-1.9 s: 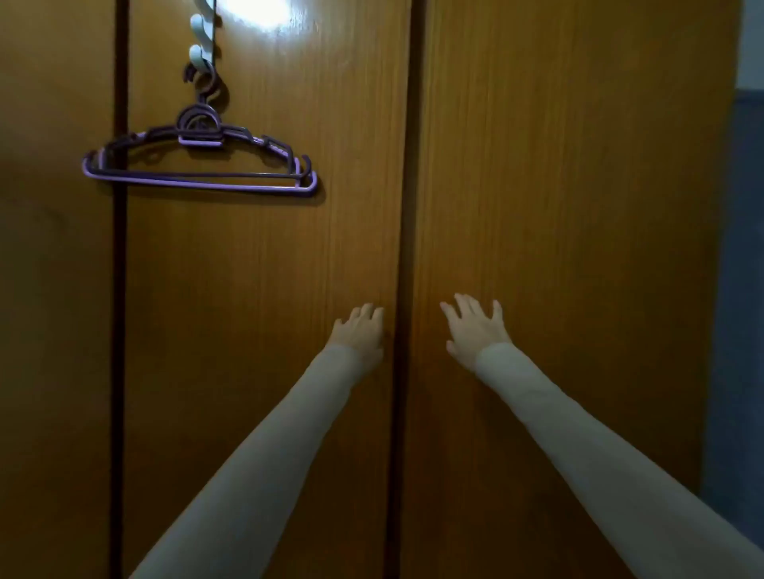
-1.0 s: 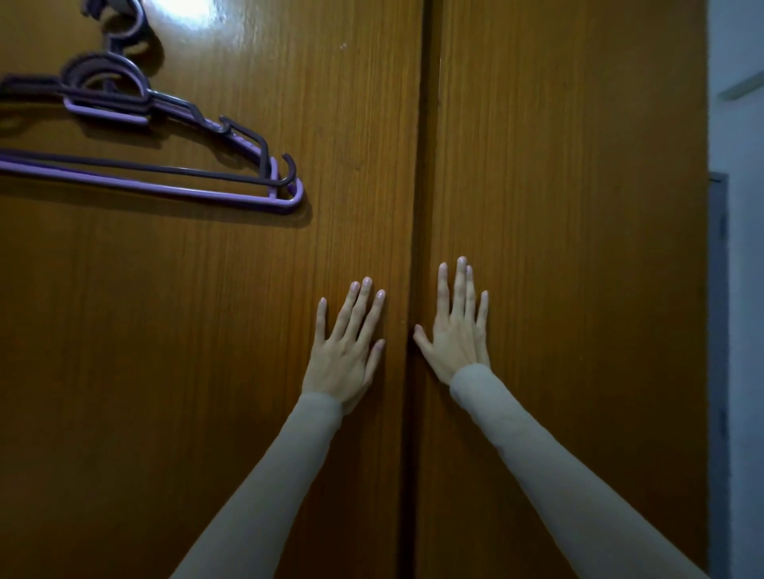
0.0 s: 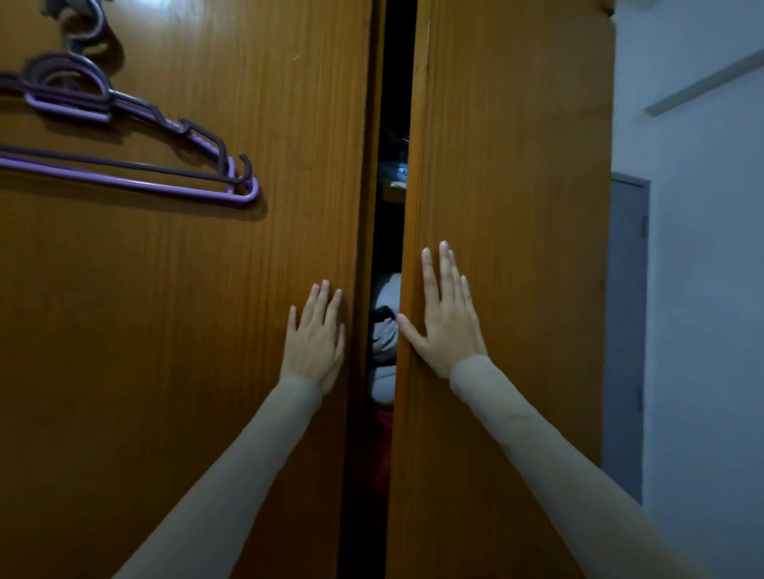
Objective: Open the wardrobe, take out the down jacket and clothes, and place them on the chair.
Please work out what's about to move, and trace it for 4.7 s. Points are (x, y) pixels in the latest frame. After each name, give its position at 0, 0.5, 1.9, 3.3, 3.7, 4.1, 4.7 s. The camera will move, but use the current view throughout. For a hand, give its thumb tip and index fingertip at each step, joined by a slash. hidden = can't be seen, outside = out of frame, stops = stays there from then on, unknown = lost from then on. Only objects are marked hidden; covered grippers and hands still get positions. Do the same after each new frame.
wooden wardrobe door: (511, 286) (564, 310) outside (615, 292) stops
light grey down jacket: (386, 334) (386, 334) (386, 334) (386, 334) (419, 354) (425, 360) (416, 363)
left hand: (342, 317)/(337, 281) (504, 370)/(496, 340) outside (420, 281)/(412, 269) (416, 298)/(395, 278) (454, 311)/(419, 304) (427, 370)/(413, 301)
right hand: (398, 310)/(431, 250) (522, 323)/(563, 235) outside (461, 291)/(472, 267) (443, 291)/(446, 280) (454, 302)/(462, 293) (452, 353)/(453, 300)

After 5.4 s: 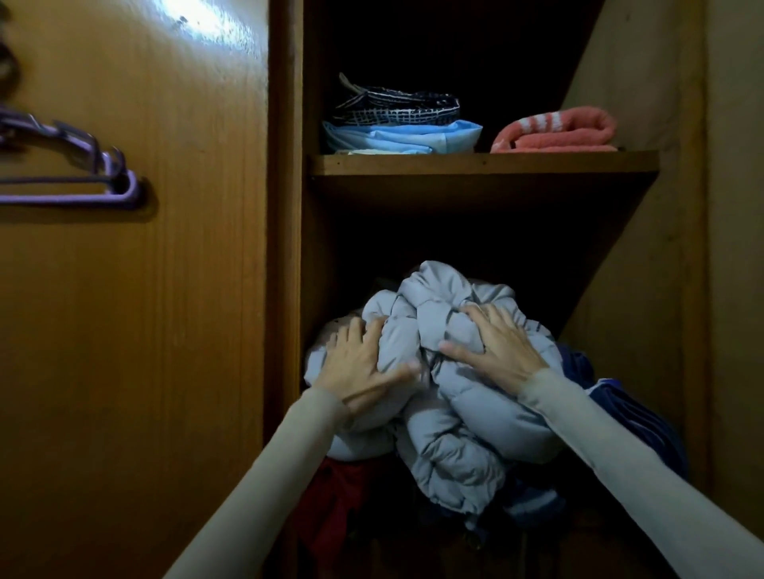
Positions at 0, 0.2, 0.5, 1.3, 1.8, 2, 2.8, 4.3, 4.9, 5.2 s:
light grey down jacket: (430, 380) (435, 380) (438, 374) (451, 400) (451, 419) (446, 420) (411, 427) hidden hidden hidden
left hand: (424, 368)/(386, 316) (422, 343)/(381, 310) (404, 313)/(388, 319) (424, 352)/(399, 370) (432, 388)/(387, 313) (425, 406)/(380, 343) (366, 272)/(340, 254) unknown
right hand: (430, 346)/(454, 308) (439, 324)/(466, 326) (452, 285)/(471, 300) (445, 299)/(475, 242) (469, 376)/(483, 372) (450, 382)/(480, 362) (523, 203)/(532, 200) unknown

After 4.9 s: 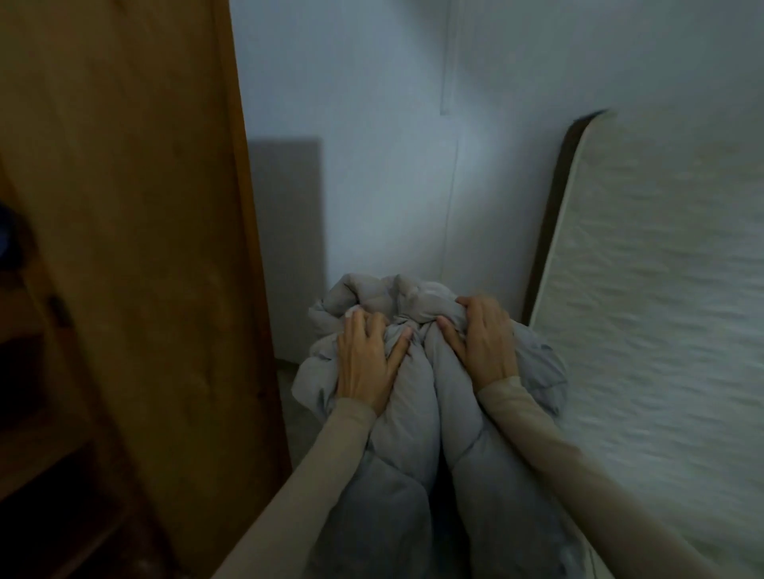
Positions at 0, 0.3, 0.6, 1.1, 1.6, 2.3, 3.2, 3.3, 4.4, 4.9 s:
light grey down jacket: (432, 412) (403, 490) (393, 535) (387, 550) (397, 576) stops
navy, blue and white garment: (8, 236) (8, 236) (8, 236) (8, 236) (8, 236) (8, 236) (8, 236) (8, 236) outside outside
left hand: (406, 326)/(387, 335) (390, 437)/(380, 435) (379, 503)/(368, 504) (361, 513)/(346, 497) (381, 524)/(369, 495) (365, 504)/(360, 472) (83, 426)/(93, 410) (2, 424)/(16, 408) outside outside
right hand: (444, 304)/(459, 302) (408, 421)/(420, 422) (394, 485)/(403, 483) (386, 507)/(398, 484) (384, 522)/(398, 494) (390, 496)/(392, 473) (149, 408)/(144, 394) (86, 406)/(83, 393) outside outside

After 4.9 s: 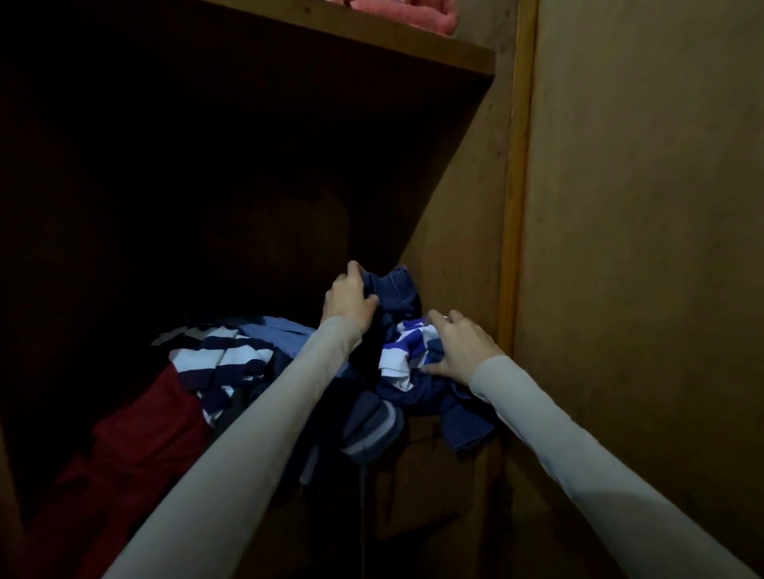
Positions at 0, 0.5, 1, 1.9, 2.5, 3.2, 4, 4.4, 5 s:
navy, blue and white garment: (418, 352) (400, 362) (406, 369) (492, 382) hidden hidden hidden hidden hidden
left hand: (372, 293)/(361, 274) (324, 300)/(335, 275) (346, 316)/(344, 293) (389, 288)/(375, 287) unknown
right hand: (417, 366)/(426, 315) (412, 396)/(407, 341) (435, 371)/(431, 335) (492, 294)/(524, 268) unknown

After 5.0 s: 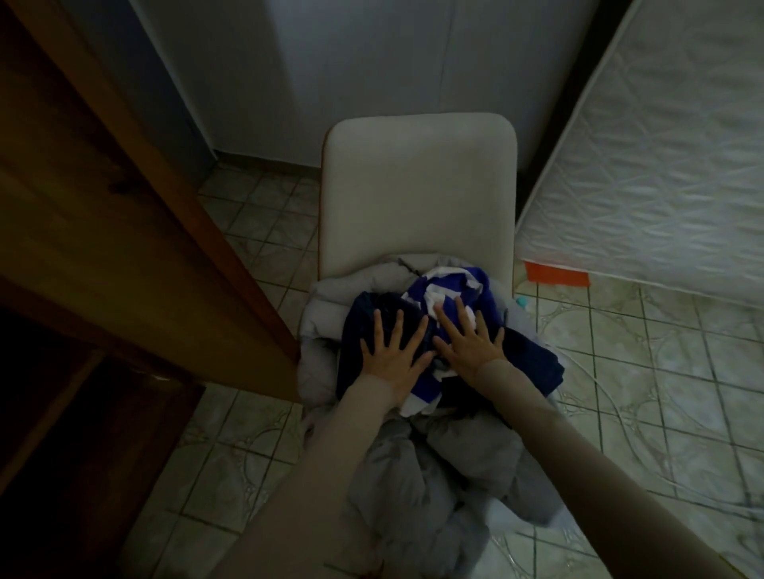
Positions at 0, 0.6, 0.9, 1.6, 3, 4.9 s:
left hand: (431, 350)/(423, 315) (298, 307)/(295, 263) outside unknown
right hand: (434, 338)/(438, 302) (367, 293)/(353, 257) (92, 321)/(82, 268) unknown

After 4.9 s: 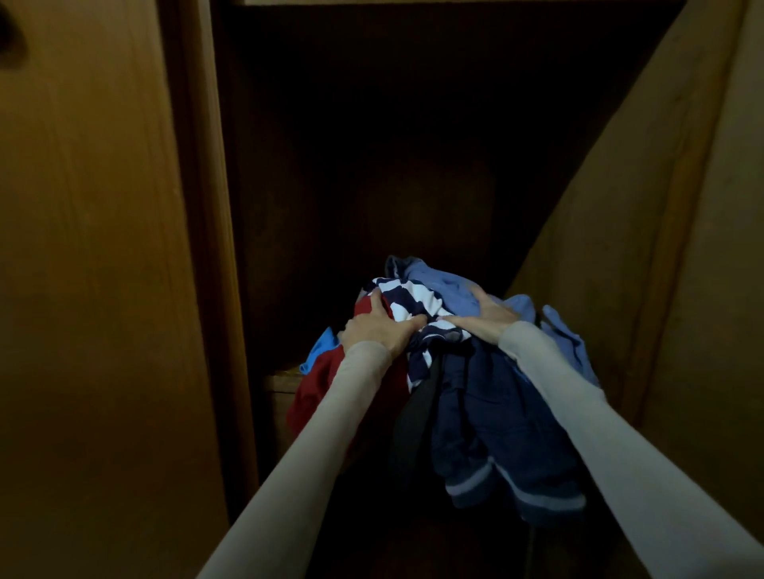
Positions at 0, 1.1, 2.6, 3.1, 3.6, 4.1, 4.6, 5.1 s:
bundle of red, striped and blue clothes: (439, 364) (410, 373) outside outside outside outside outside outside
left hand: (423, 312)/(373, 285) (401, 343)/(358, 304) outside outside outside outside outside outside
right hand: (435, 316)/(468, 280) (421, 345)/(451, 293) outside outside outside outside outside outside

